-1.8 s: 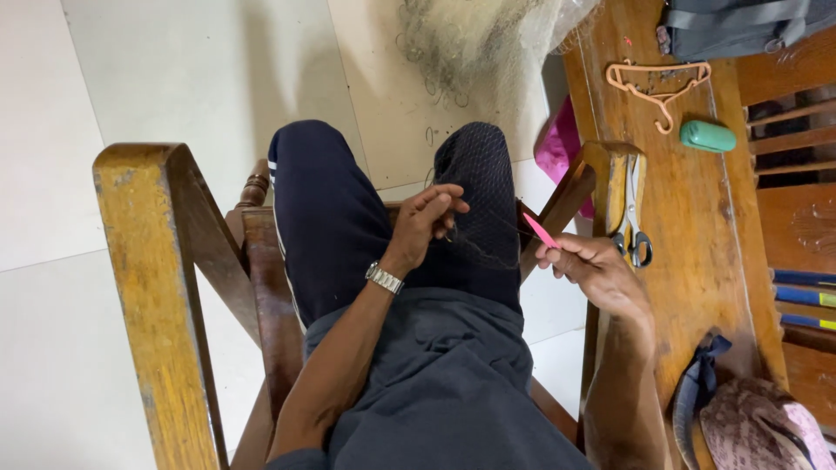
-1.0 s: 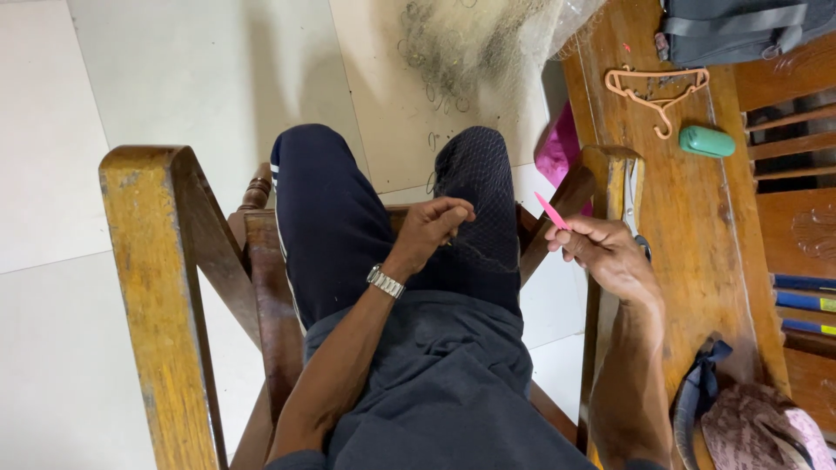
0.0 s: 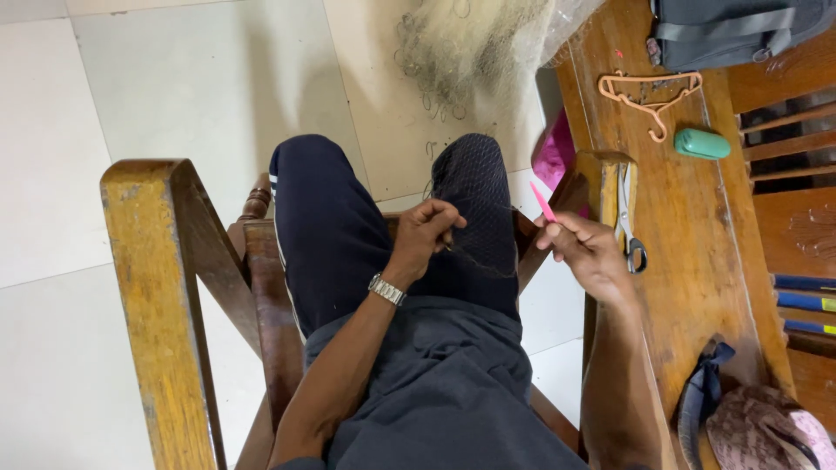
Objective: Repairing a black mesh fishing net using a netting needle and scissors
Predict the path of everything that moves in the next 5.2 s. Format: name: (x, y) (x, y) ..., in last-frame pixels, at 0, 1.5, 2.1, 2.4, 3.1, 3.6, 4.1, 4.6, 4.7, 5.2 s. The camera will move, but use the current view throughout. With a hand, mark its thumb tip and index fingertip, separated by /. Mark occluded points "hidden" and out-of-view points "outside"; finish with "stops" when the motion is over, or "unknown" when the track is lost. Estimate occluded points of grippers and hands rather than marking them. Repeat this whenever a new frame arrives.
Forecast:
pink netting needle: (550, 215) (487, 232) (462, 224) (468, 221) (457, 207) (535, 156) (560, 125) (565, 128) (565, 127) (565, 118)
black mesh fishing net: (477, 214) (474, 204) (470, 194) (473, 197) (472, 183) (473, 210) stops
right hand: (547, 227)/(537, 226) (497, 236)/(487, 227) (457, 227)/(467, 199) (473, 228)/(475, 210) (452, 209)/(458, 208) (521, 157)/(519, 158) (553, 121)/(546, 126) (560, 122)/(555, 127) (562, 121)/(555, 124) (564, 111)/(558, 112)

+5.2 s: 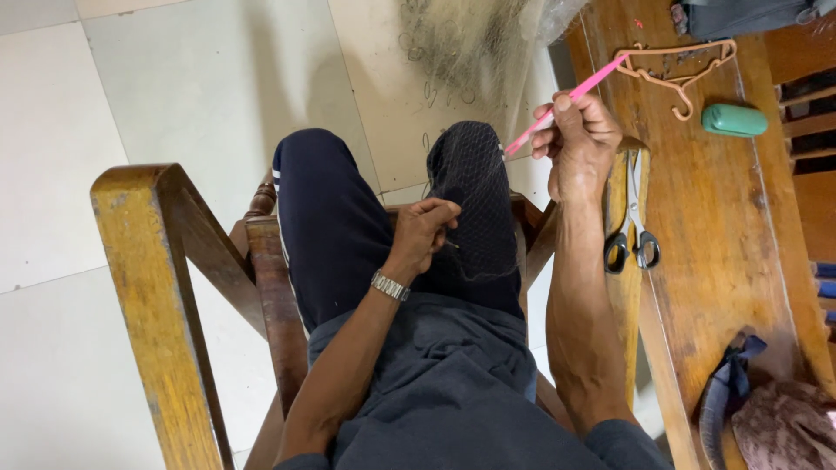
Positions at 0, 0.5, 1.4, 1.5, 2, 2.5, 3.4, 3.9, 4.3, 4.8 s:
pink netting needle: (564, 104) (568, 101) (513, 76) (483, 77) (315, 226) (488, 190) (464, 208) (460, 188) (420, 222) (347, 334)
black mesh fishing net: (473, 204) (470, 203) (474, 204) (475, 205) (473, 184) (468, 208) (466, 183) (463, 172) (467, 181) (475, 205)
left hand: (454, 208)/(457, 208) (451, 206)/(454, 205) (459, 211)/(462, 213) (460, 211)/(463, 213) (452, 213)/(451, 217) (454, 210)/(454, 208) (458, 211)/(456, 209) (467, 216)/(467, 218) (441, 209)/(450, 211) (460, 224)/(462, 225)
right hand: (562, 97)/(557, 98) (566, 94)/(561, 96) (503, 79)/(497, 81) (478, 81)/(465, 82) (338, 205)/(331, 206) (494, 201)/(489, 192) (479, 218)/(475, 204) (459, 197)/(461, 187) (410, 217)/(411, 225) (362, 322)/(346, 307)

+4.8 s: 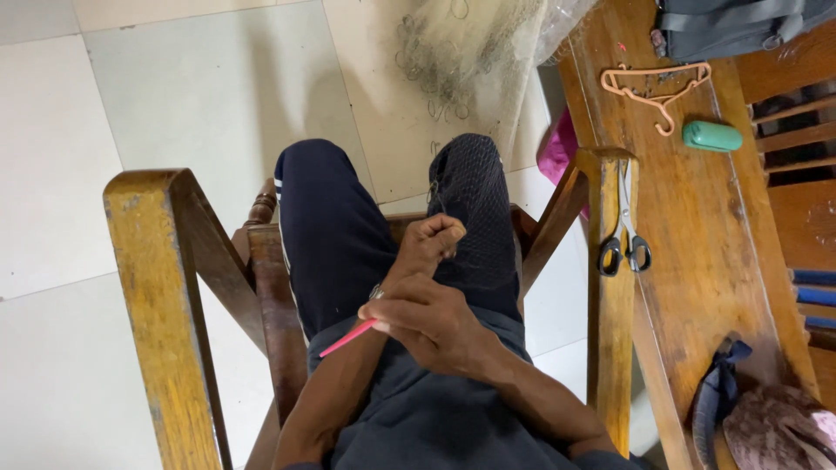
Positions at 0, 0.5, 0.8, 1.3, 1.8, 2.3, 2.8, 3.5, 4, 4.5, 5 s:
pink netting needle: (359, 330) (346, 295) (339, 295) (325, 296) (326, 289) (495, 232) (496, 227) (446, 219) (377, 275) (504, 126) (575, 79)
black mesh fishing net: (475, 211) (473, 211) (474, 211) (474, 211) (472, 212) (468, 207) (471, 206) (468, 187) (477, 204) (474, 210) (473, 210)
left hand: (461, 230)/(463, 231) (453, 229)/(451, 222) (456, 237)/(448, 227) (454, 232)/(441, 225) (448, 234)/(455, 225) (441, 215)/(443, 226) (441, 211)/(445, 222) (448, 216)/(450, 222) (448, 225)/(456, 227) (459, 230)/(449, 220) (457, 230)/(445, 222)
right hand: (373, 319)/(358, 304) (368, 276)/(356, 263) (369, 264)/(357, 251) (371, 253)/(361, 240) (381, 244)/(372, 234) (501, 239)/(499, 227) (507, 230)/(497, 225) (451, 225)/(451, 208) (436, 226)/(440, 227) (498, 125)/(496, 123) (586, 54)/(582, 60)

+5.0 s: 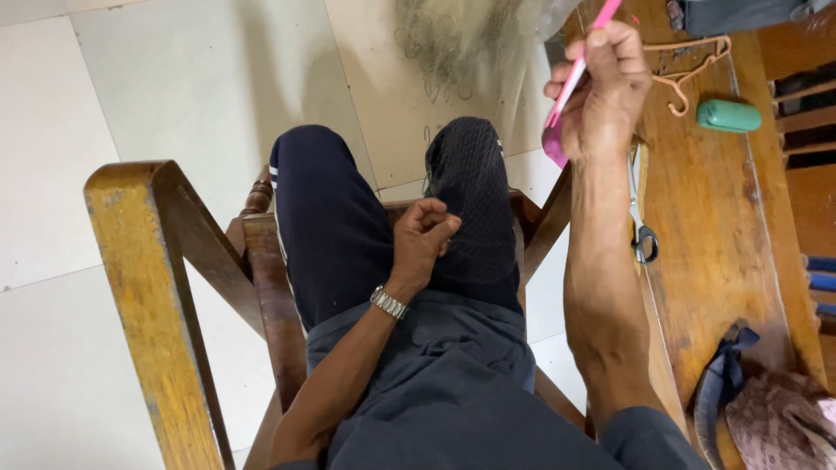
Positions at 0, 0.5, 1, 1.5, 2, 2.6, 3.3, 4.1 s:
pink netting needle: (583, 60) (516, 171) (494, 183) (466, 215) (475, 227) (460, 216) (438, 154) (441, 124)
black mesh fishing net: (473, 200) (470, 200) (468, 199) (465, 189) (467, 195) (466, 187) (469, 221) (471, 216)
left hand: (457, 221)/(444, 212) (441, 212)/(430, 206) (439, 207)/(428, 197) (447, 215)/(434, 207) (441, 210)/(426, 209) (445, 217)/(434, 217) (448, 216)/(441, 204) (447, 216)/(449, 209)
right hand: (595, 31)/(590, 38) (516, 166)/(512, 161) (498, 192)/(496, 191) (478, 219)/(474, 213) (484, 228)/(481, 227) (472, 217)/(468, 203) (431, 143)/(433, 145) (441, 120)/(437, 124)

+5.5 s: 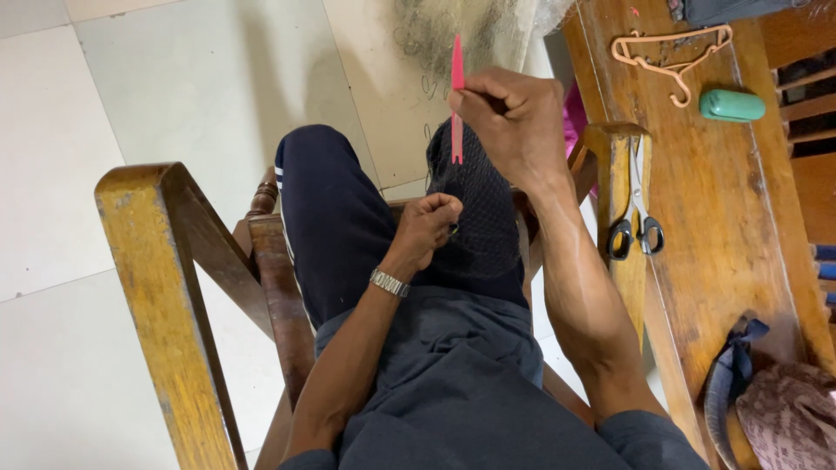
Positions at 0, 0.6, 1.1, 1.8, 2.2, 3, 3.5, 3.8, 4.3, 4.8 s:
pink netting needle: (457, 99) (481, 117) (451, 78) (474, 188) (477, 211) (470, 207) (453, 193) (462, 185) (493, 155) (510, 162)
black mesh fishing net: (479, 208) (473, 200) (472, 200) (465, 198) (466, 193) (465, 190) (461, 172) (459, 169) (468, 196) (469, 196)
right hand: (452, 91)/(464, 119) (506, 129)/(472, 112) (461, 88)/(447, 82) (486, 189)/(479, 185) (488, 214)/(481, 207) (474, 206)/(471, 200) (467, 201)/(461, 177) (456, 195)/(458, 187) (486, 148)/(477, 148) (502, 175)/(492, 169)

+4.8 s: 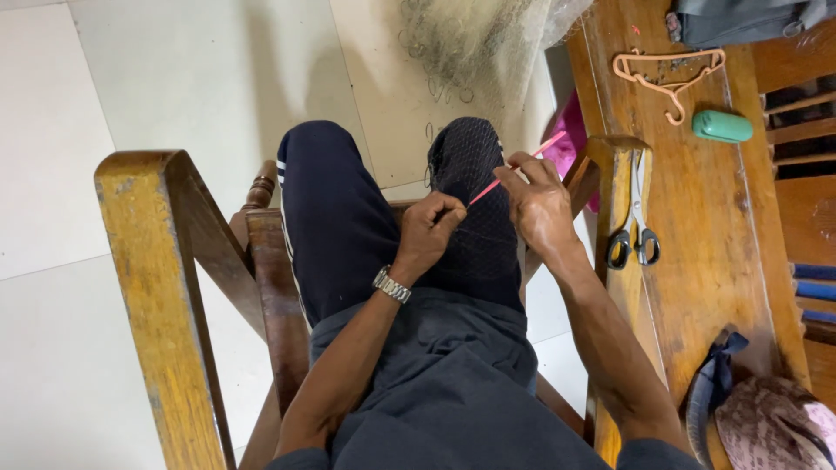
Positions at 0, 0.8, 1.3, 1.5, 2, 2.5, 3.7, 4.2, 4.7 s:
pink netting needle: (516, 168) (510, 168) (501, 173) (500, 180) (518, 165) (503, 168) (412, 318) (382, 332) (432, 185)
black mesh fishing net: (474, 200) (475, 201) (473, 199) (472, 200) (474, 202) (471, 198) (479, 201) (474, 202) (471, 141)
right hand: (508, 181)/(498, 174) (499, 183)/(491, 182) (488, 193)/(484, 190) (492, 200)/(486, 199) (506, 180)/(496, 180) (488, 193)/(483, 192) (406, 337)/(381, 328) (373, 345)/(352, 342) (434, 179)/(411, 157)

